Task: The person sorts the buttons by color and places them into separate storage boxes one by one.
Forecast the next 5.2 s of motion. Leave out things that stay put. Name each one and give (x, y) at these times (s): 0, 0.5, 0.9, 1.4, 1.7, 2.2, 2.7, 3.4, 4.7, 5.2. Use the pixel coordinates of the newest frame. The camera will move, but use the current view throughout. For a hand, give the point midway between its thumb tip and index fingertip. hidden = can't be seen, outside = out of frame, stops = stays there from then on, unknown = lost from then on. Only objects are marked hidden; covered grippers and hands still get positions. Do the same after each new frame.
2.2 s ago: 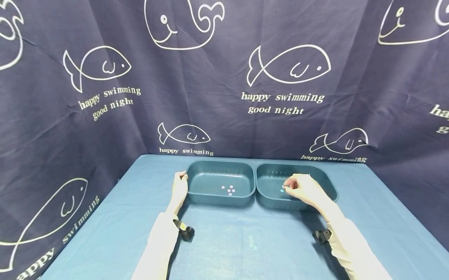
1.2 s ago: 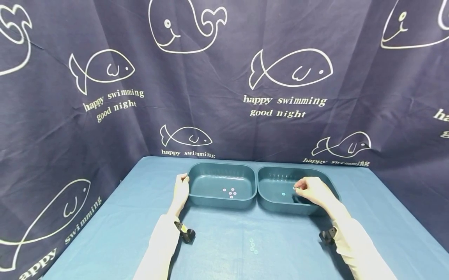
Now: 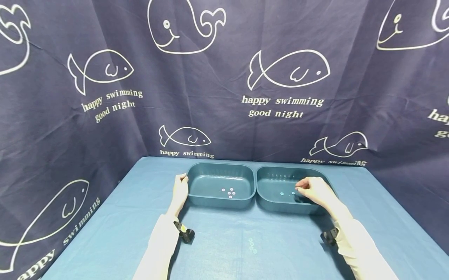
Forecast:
right hand: (302, 189) (301, 189) (294, 191) (283, 198) (276, 203) (267, 213) (260, 222) (257, 236) (262, 252) (261, 252)

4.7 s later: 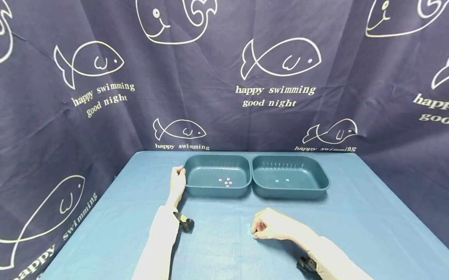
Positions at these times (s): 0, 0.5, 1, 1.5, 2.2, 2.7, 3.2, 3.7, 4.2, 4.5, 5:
small turquoise button: (253, 236) (253, 236) (251, 232) (253, 222) (260, 205) (265, 192) (269, 212) stops
right hand: (259, 237) (259, 237) (257, 234) (259, 223) (267, 206) (271, 194) (275, 193) (274, 200) (272, 205) (271, 208) (272, 212)

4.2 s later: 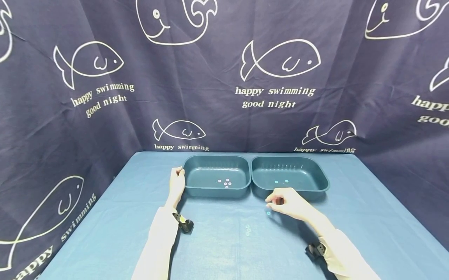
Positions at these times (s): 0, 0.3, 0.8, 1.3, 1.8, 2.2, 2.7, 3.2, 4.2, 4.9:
small turquoise button: (269, 213) (269, 213) (269, 213) (269, 214) (270, 215) (269, 214) (269, 215) (268, 217) (271, 195) (280, 178)
right hand: (271, 206) (270, 209) (271, 213) (274, 215) (274, 216) (274, 215) (274, 217) (275, 217) (277, 196) (287, 178)

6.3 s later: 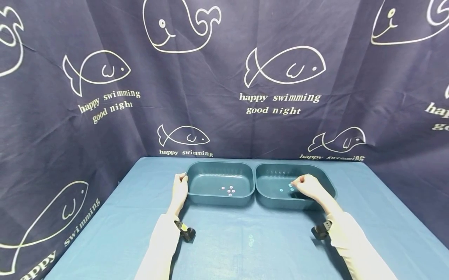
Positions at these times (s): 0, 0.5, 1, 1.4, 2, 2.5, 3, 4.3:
small turquoise button: (290, 185) (289, 186) (289, 185) (289, 195) stops
right hand: (299, 187) (297, 187) (296, 187) (296, 187) (292, 182) (281, 187) (273, 196) (257, 216)

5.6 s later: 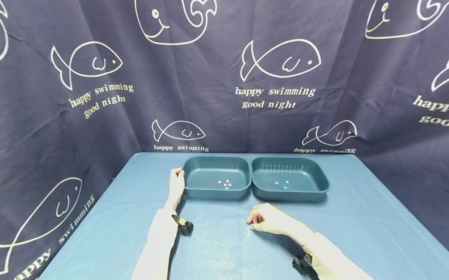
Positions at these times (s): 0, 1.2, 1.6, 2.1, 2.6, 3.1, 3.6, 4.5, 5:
small turquoise button: (248, 227) (247, 227) (247, 223) (249, 212) (252, 201) (257, 192) (264, 187) (277, 179) (282, 178)
right hand: (254, 227) (253, 229) (252, 225) (255, 214) (258, 203) (263, 195) (269, 189) (282, 182) (289, 180)

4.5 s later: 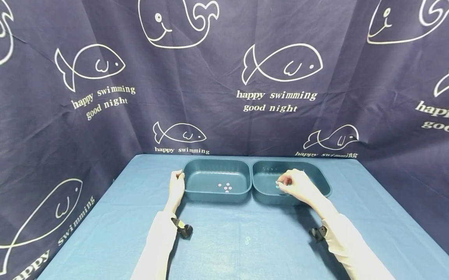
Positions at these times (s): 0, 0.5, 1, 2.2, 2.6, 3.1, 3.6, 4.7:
small turquoise button: (278, 183) (283, 182) (290, 183) (291, 191) stops
right hand: (283, 185) (290, 184) (297, 185) (300, 185) (297, 182) (286, 185) (274, 192) (255, 219)

